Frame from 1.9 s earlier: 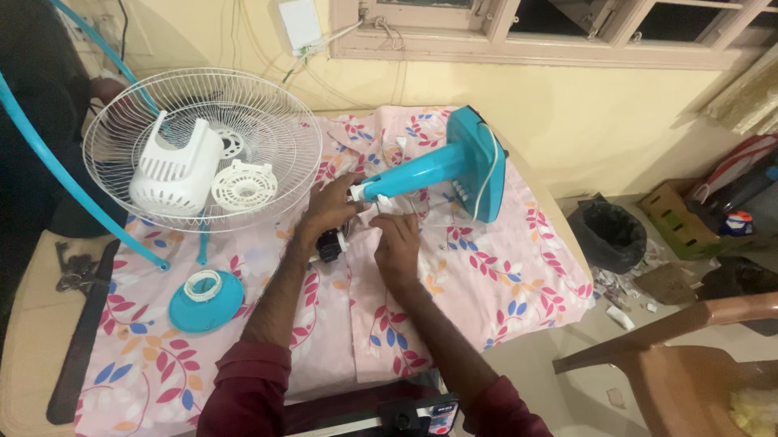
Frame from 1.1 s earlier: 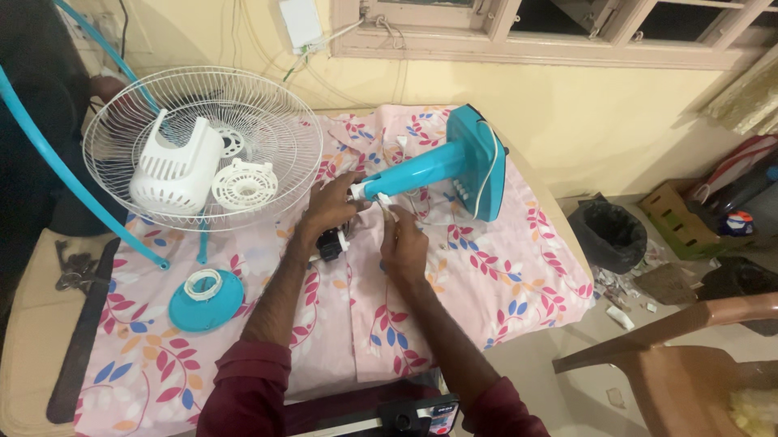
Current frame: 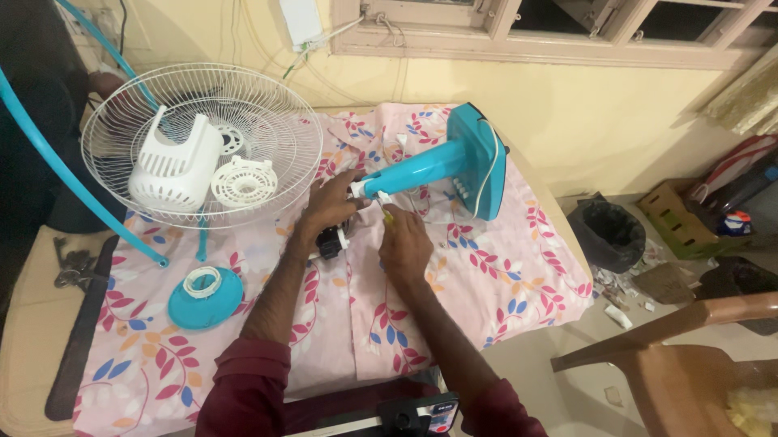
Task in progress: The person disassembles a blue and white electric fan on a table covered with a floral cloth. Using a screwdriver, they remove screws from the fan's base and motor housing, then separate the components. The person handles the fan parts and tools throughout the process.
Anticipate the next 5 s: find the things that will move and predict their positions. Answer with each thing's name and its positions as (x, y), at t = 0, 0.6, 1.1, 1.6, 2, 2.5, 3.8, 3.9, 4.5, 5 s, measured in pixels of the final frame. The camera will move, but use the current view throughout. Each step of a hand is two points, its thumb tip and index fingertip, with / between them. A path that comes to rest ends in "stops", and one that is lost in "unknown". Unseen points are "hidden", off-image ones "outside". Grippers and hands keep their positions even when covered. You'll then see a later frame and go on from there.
blue fan stand with base: (452, 161) (453, 164) (453, 163) (454, 163) (455, 166) (454, 164) (456, 168) (457, 170) stops
yellow-handled screwdriver: (389, 218) (397, 229) (399, 230) (401, 229) (402, 228) (410, 227) (412, 223) (412, 224) (412, 227) (411, 233)
left hand: (369, 204)/(363, 173) (369, 206)/(366, 178) (368, 206)/(366, 179) (368, 208)/(366, 179) (368, 210)/(366, 180) (368, 208)/(366, 178) (370, 210)/(369, 180) (369, 215)/(369, 181) (367, 217)/(371, 182) (368, 222)/(373, 188)
right hand: (388, 221)/(388, 208) (389, 220)/(390, 227) (387, 216)/(391, 215) (391, 216)/(390, 209) (378, 223)/(380, 208) (374, 223)/(376, 201) (374, 206)/(383, 203) (374, 208)/(383, 205) (375, 212)/(383, 211) (375, 214)/(381, 215)

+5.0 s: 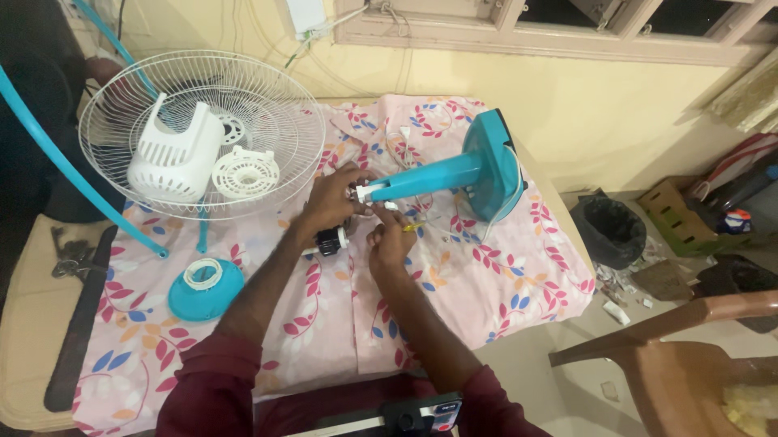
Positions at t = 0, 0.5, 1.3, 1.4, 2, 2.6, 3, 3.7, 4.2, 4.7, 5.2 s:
blue fan stand with base: (466, 169) (468, 168) (465, 164) (465, 164) (465, 166) (463, 165) (462, 164) (461, 165) (455, 156) stops
yellow-handled screwdriver: (413, 227) (410, 233) (410, 224) (410, 225) (408, 224) (408, 225) (439, 224) (444, 237) (388, 204) (414, 211) (442, 218)
left hand: (371, 216)/(376, 181) (370, 214)/(376, 179) (374, 215)/(374, 177) (373, 216)/(374, 178) (373, 214)/(374, 178) (370, 215)/(373, 178) (371, 215)/(373, 177) (371, 216)/(373, 179) (367, 196)/(365, 167) stops
right hand: (378, 207)/(383, 209) (381, 207)/(381, 210) (380, 204)/(385, 209) (381, 203)/(385, 211) (380, 200)/(386, 207) (386, 210)/(384, 210) (404, 224)/(404, 227) (437, 246)/(443, 239) (392, 185)/(385, 176) (384, 184)/(372, 183) (442, 233)/(440, 230)

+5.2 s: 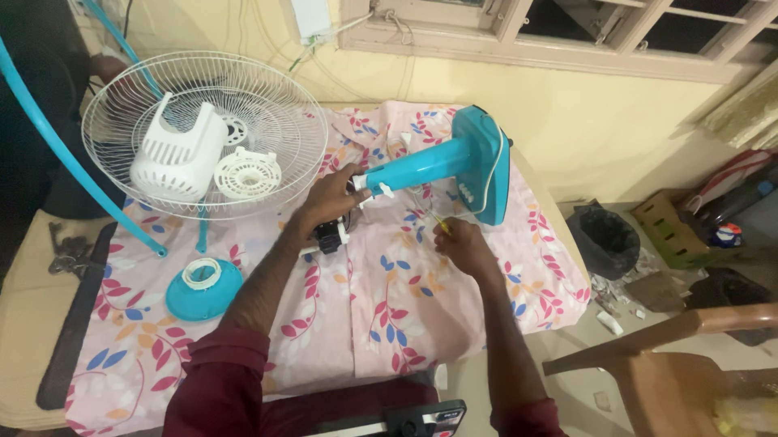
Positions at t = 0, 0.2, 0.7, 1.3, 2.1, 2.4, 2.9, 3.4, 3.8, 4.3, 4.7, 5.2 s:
blue fan stand with base: (457, 160) (457, 161) (461, 163) (462, 169) (461, 166) (462, 166) (462, 163) (458, 160) (459, 158) (466, 146) (465, 158) (455, 163)
fan motor: (331, 221) (330, 221) (331, 220) (328, 220) (327, 221) (328, 220) (331, 218) (330, 215) (327, 208) (327, 207) (327, 203) (328, 211)
yellow-handled screwdriver: (441, 223) (441, 227) (426, 212) (450, 192) (460, 184) (460, 188) (453, 187) (451, 180) (452, 179) (453, 178) (453, 178) (429, 176)
left hand: (368, 196)/(362, 173) (368, 196)/(362, 171) (368, 200)/(365, 173) (365, 196)/(365, 173) (365, 193)/(365, 174) (366, 192)/(364, 171) (355, 218)/(335, 176) (337, 247)/(323, 179) (331, 237)/(327, 189) (332, 237)/(331, 185) (334, 234)/(329, 183) (336, 240)/(327, 186)
right hand: (441, 238)/(440, 235) (441, 237)/(436, 231) (429, 188)/(422, 197) (420, 176)/(437, 185) (419, 175)/(433, 174) (420, 174)/(435, 169) (419, 172)/(436, 183) (411, 160)/(435, 160) (413, 160)/(422, 156) (418, 148)/(428, 153) (419, 157)/(428, 158) (412, 160)/(415, 175)

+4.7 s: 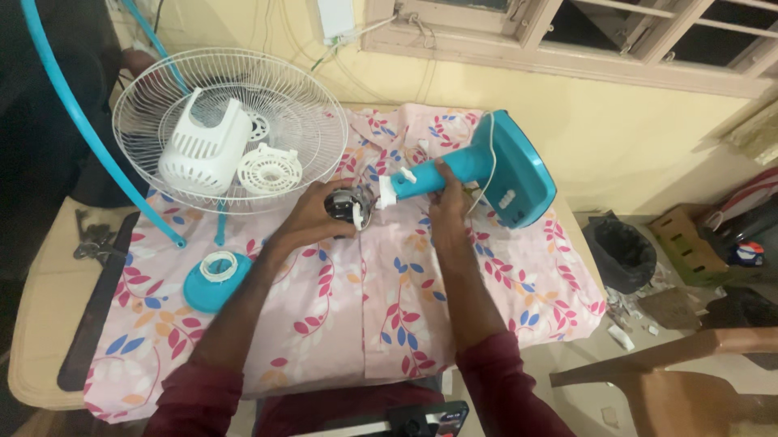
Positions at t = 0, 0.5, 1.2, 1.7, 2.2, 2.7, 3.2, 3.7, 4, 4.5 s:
fan motor: (346, 204) (346, 213) stops
yellow-handled screwdriver: (472, 186) (448, 183) (411, 178) (410, 177) (400, 172) (413, 176) (398, 178) (412, 165) (399, 174) (407, 170)
left hand: (352, 235)/(349, 184) (353, 242)/(347, 188) (385, 218)/(376, 186) (380, 212)/(384, 185) stops
right hand: (438, 163)/(448, 165) (431, 166)/(434, 181) (398, 192)/(404, 174) (408, 186)/(397, 173) (388, 174)/(414, 177) (401, 181)/(402, 164) (410, 180)/(395, 153) (407, 166)/(405, 151) (395, 177)/(392, 166) (408, 180)/(395, 172)

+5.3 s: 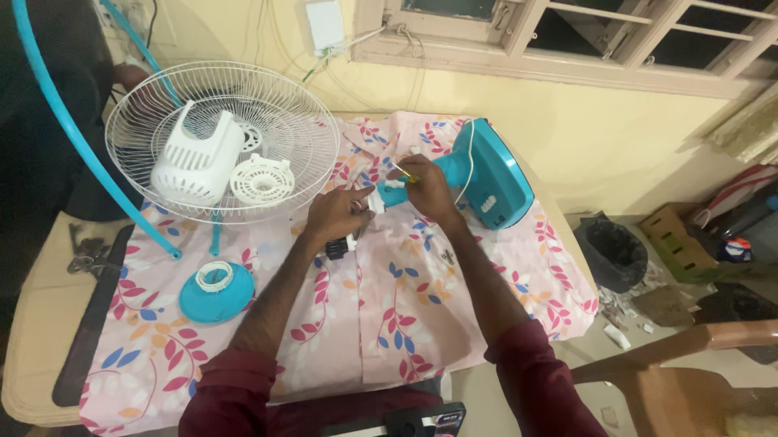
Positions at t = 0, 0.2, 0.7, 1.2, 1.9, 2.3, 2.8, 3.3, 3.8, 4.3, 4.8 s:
blue fan stand with base: (468, 174) (468, 174) (468, 174) (466, 173) (485, 184) (485, 190) (479, 186) (485, 202) (479, 204) (483, 206) (507, 205)
fan motor: (342, 227) (342, 227) (341, 226) (340, 227) (337, 229) (339, 230) (339, 231) (340, 230) (349, 235) (349, 227) (367, 196)
yellow-handled screwdriver: (406, 174) (403, 184) (403, 182) (447, 190) (459, 189) (459, 193) (452, 187) (456, 207) (448, 209) (452, 212) (471, 205)
left hand: (372, 218)/(374, 189) (371, 217)/(374, 189) (371, 217)/(372, 190) (371, 218)/(372, 188) (367, 211)/(365, 185) (368, 217)/(366, 184) (369, 220)/(365, 187) (370, 217)/(363, 189) (369, 263)/(357, 202) (353, 258)/(352, 205) (369, 228)/(382, 181)
right hand: (410, 184)/(391, 173) (400, 193)/(392, 179) (387, 185)/(404, 176) (427, 186)/(438, 189) (434, 169)/(431, 173) (432, 175)/(430, 179) (426, 168)/(428, 171) (432, 182)/(435, 184) (425, 185)/(434, 187) (428, 188)/(434, 190) (452, 179)/(459, 182)

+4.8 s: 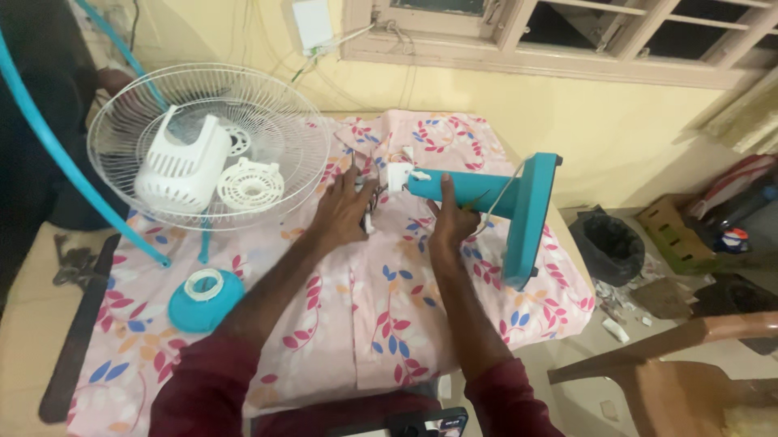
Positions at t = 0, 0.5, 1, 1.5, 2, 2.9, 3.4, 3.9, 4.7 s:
blue fan stand with base: (503, 204) (496, 207) (488, 212) (467, 230) (441, 250) (368, 248) (391, 249) (398, 247) (407, 211)
fan motor: (359, 200) (363, 171) (365, 168) (353, 175) stops
yellow-handled screwdriver: (467, 205) (461, 208) (456, 211) (430, 214) (447, 228) (480, 254) (469, 256) (469, 244) (484, 220)
left hand: (363, 232)/(374, 183) (356, 191)/(375, 161) (351, 211)/(353, 187) (428, 314)/(424, 246) (399, 251)/(398, 218) (342, 239)/(305, 199) (364, 241)/(331, 220) (363, 242)/(324, 222) (357, 349)/(323, 301)
right hand: (446, 179)/(453, 182) (445, 182)/(452, 189) (435, 183)/(452, 187) (400, 203)/(412, 200) (359, 247)/(346, 230) (452, 256)/(448, 251) (461, 257)/(462, 248) (458, 246)/(453, 235) (459, 213)/(453, 210)

